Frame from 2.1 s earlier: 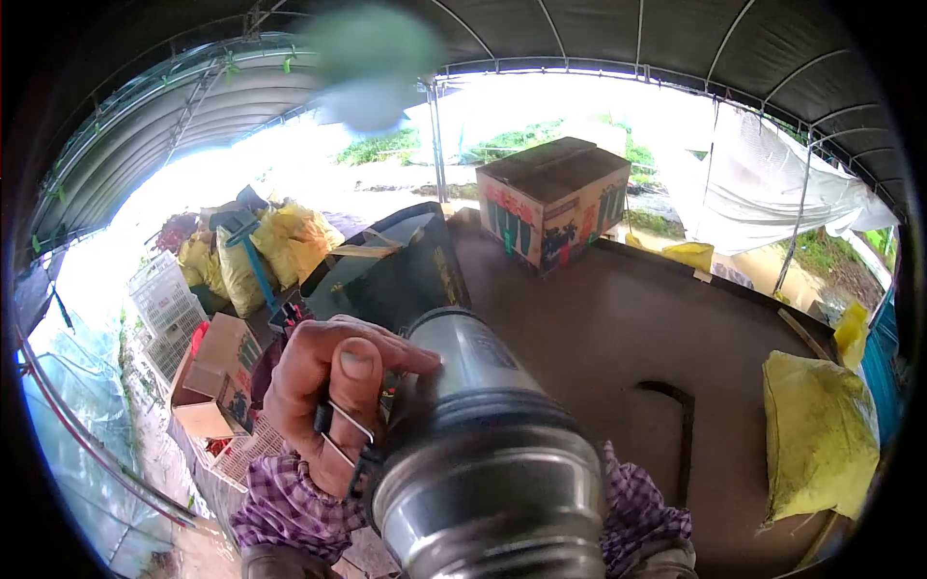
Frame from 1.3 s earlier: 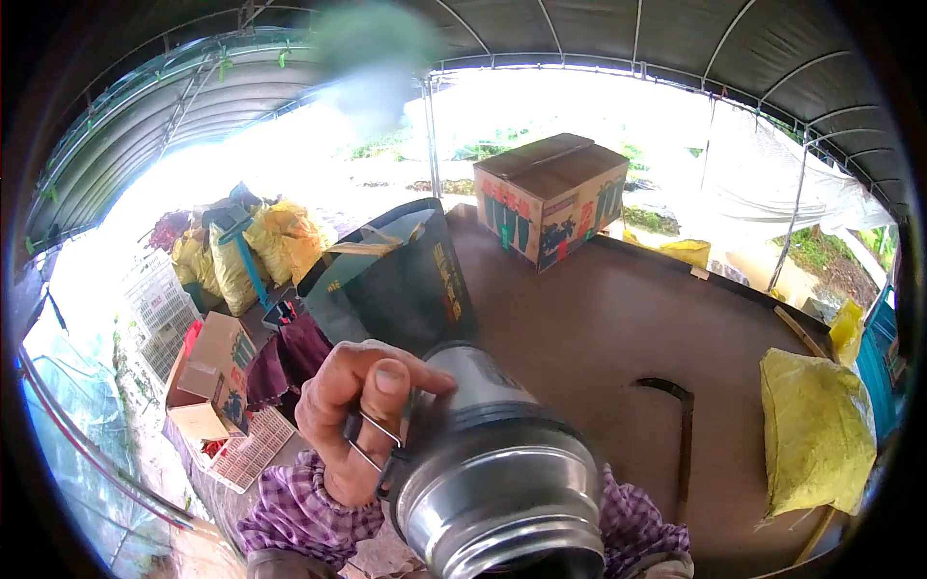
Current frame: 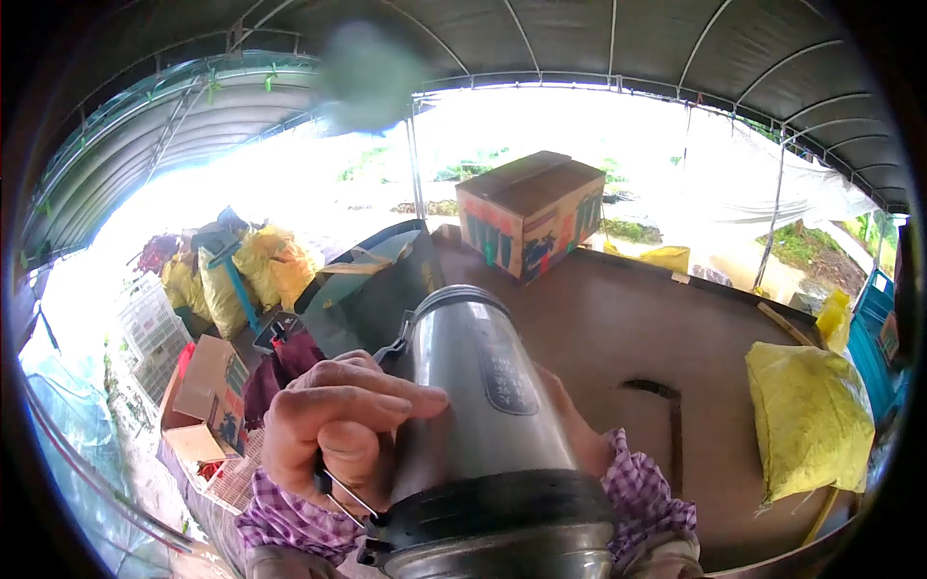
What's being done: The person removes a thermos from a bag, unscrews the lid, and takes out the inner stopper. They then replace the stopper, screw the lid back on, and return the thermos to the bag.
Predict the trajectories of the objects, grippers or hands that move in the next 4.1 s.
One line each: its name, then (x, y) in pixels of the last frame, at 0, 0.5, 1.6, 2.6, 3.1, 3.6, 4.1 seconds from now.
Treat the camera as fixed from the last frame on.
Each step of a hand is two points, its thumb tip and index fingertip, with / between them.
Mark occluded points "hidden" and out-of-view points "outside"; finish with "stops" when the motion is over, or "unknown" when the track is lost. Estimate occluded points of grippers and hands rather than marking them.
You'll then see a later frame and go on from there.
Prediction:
stainless steel thermos: (481, 434) (490, 411) (447, 436) (441, 449) (446, 447) (455, 420) (470, 392)
left hand: (346, 443)/(374, 409) (318, 442)/(372, 386) (303, 385)/(336, 374) (326, 378)/(359, 381) (322, 421)/(350, 406) (299, 424)/(342, 395) (266, 426)/(319, 371)
right hand: (497, 429)/(484, 355) (528, 401)/(490, 315) (493, 433)/(452, 388) (469, 455)/(446, 414) (487, 457)/(463, 400) (493, 409)/(466, 340) (513, 380)/(475, 300)

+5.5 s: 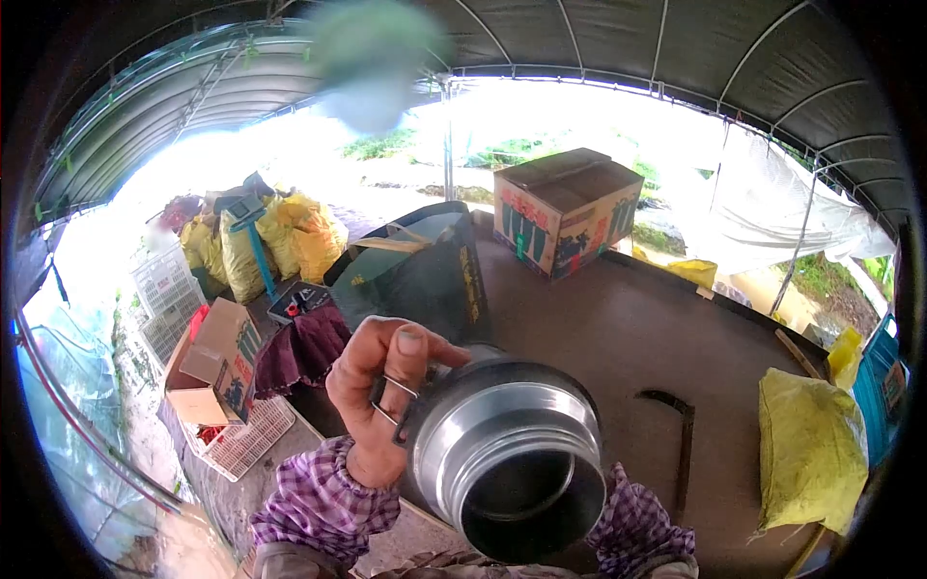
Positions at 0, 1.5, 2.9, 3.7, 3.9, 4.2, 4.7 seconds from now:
stainless steel thermos: (500, 434) (568, 392) (514, 444) (521, 433) (526, 433) (542, 423) (560, 411)
left hand: (404, 333)/(429, 344) (413, 477)/(458, 379) (427, 334)/(448, 347) (398, 401)/(440, 385) (403, 431)/(434, 386) (393, 450)/(436, 394) (386, 493)/(446, 395)
right hand: (527, 441)/(501, 415) (576, 367)/(537, 283) (532, 439)/(522, 407) (549, 438)/(533, 375) (556, 432)/(540, 363) (569, 412)/(543, 332) (587, 391)/(548, 303)

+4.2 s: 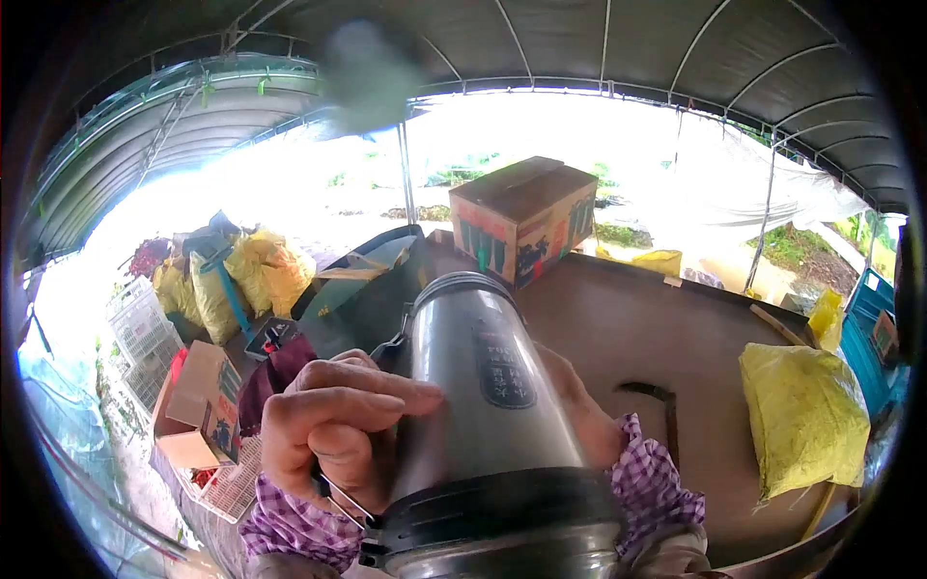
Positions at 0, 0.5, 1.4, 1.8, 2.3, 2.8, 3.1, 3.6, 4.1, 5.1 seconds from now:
stainless steel thermos: (485, 427) (494, 414) (473, 438) (473, 449) (471, 447) (473, 439) (479, 438) (485, 411) (481, 402) (406, 448)
left hand: (329, 452)/(368, 406) (298, 468)/(358, 403) (331, 395)/(369, 381) (360, 366)/(389, 380) (362, 373)/(390, 380) (348, 417)/(382, 398) (336, 428)/(371, 403) (299, 444)/(345, 393) (288, 434)/(341, 375) (364, 428)/(362, 418)
right hand: (521, 415)/(492, 343) (535, 394)/(492, 315) (509, 442)/(484, 380) (495, 447)/(474, 422) (498, 448)/(476, 412) (505, 446)/(484, 395) (501, 433)/(481, 375) (523, 399)/(490, 321) (518, 387)/(485, 312) (597, 451)/(600, 440)

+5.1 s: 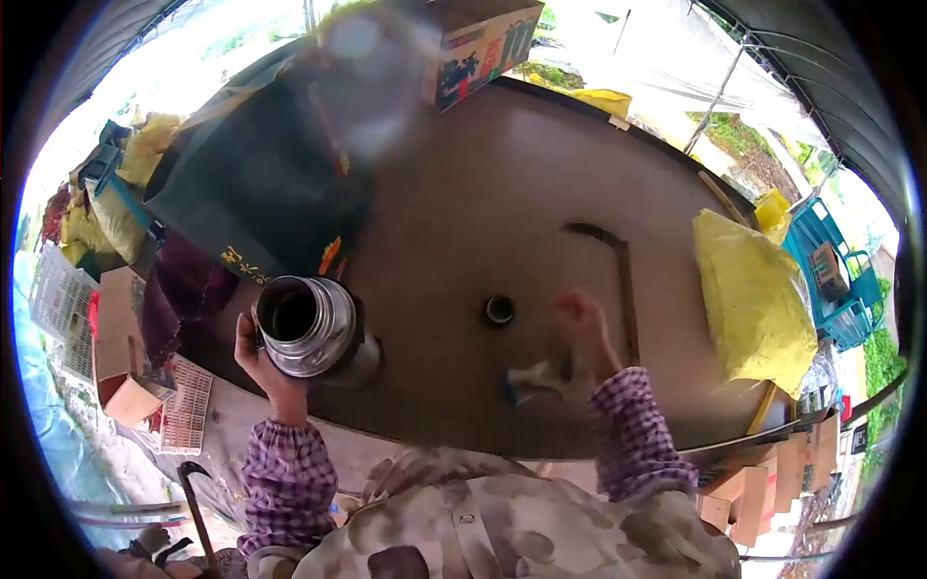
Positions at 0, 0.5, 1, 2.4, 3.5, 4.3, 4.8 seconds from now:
stainless steel thermos: (319, 333) (346, 317) (351, 314) (353, 319) (374, 351) (367, 350) (373, 423)
black thermos stopper lid with orange button: (498, 310) (496, 312) (486, 291) (306, 290) (264, 242) (323, 224) (268, 345)
left hand: (262, 321)/(256, 307) (287, 304)/(296, 309) (302, 303)/(305, 305) (311, 310)/(304, 303) (348, 296)/(341, 259) (323, 289)/(329, 274) (351, 345)/(377, 277)
right hand: (555, 308)/(556, 294) (492, 333)/(509, 301) (479, 312)/(493, 287) (344, 292)/(301, 270) (402, 276)/(222, 174) (304, 276)/(284, 175) (466, 419)/(163, 296)

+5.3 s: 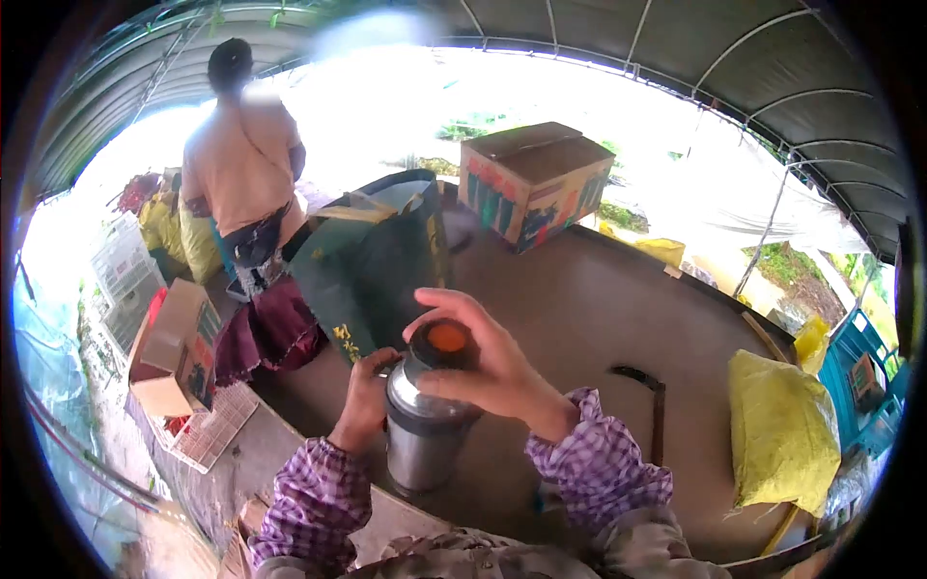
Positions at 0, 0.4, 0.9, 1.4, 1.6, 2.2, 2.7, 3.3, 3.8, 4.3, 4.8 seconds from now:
stainless steel thermos: (427, 424) (422, 485) (395, 427) (399, 505) (393, 474) (399, 451) (365, 507) (371, 453) (317, 457) (206, 542) (225, 553)
black thermos stopper lid with orange button: (443, 346) (422, 410) (435, 390) (408, 453) (423, 431) (397, 443) (349, 495) (385, 436) (382, 431) (238, 509) (256, 519)
left hand: (409, 373)/(414, 361) (430, 407)/(450, 382) (374, 372)/(372, 369) (404, 431)/(427, 396) (390, 402)/(401, 377) (369, 399)/(362, 390) (372, 442)/(369, 408) (345, 401)/(341, 387) (263, 422)/(263, 410) (180, 511)/(179, 508) (200, 530)/(196, 521)
right hand: (426, 388)/(422, 299) (453, 478)/(344, 369) (406, 431)/(413, 326) (428, 534)/(317, 400) (403, 490)/(360, 375) (396, 508)/(365, 389) (362, 545)/(285, 434) (370, 473)/(345, 385) (413, 467)/(416, 370) (486, 404)/(479, 388) (495, 404)/(484, 391)

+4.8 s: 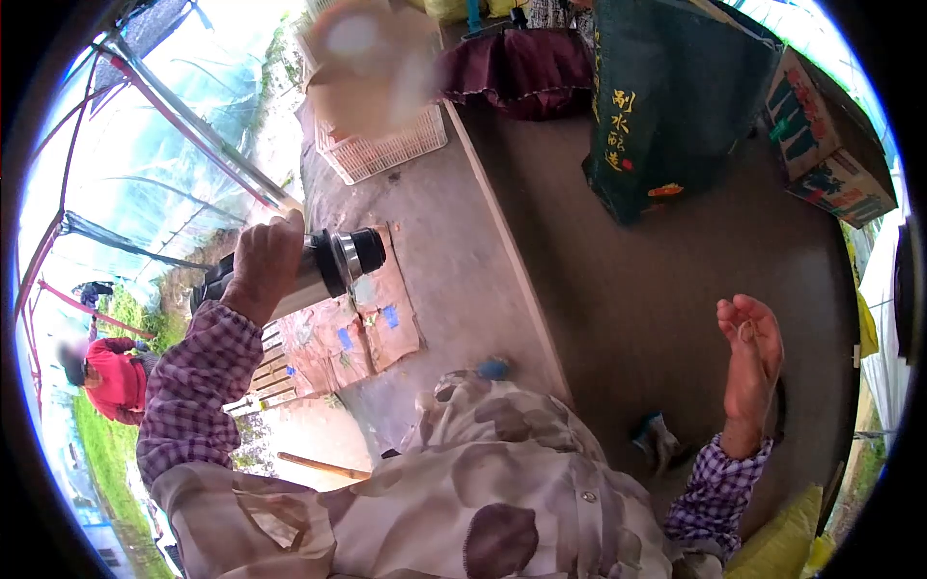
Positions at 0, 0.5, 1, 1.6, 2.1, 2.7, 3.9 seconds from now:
stainless steel thermos: (300, 275) (343, 235) hidden hidden outside (773, 69) (698, 74)
black thermos stopper lid with orange button: (368, 250) (437, 212) hidden hidden hidden hidden (710, 60)
dark green tote bag: (674, 104) (674, 104) (674, 104) (674, 104) (674, 104) (682, 206) (722, 141)
left hand: (286, 238)/(289, 226) (318, 192)/(328, 157) unknown
right hand: (746, 324)/(741, 298) (619, 337)/(643, 237) unknown

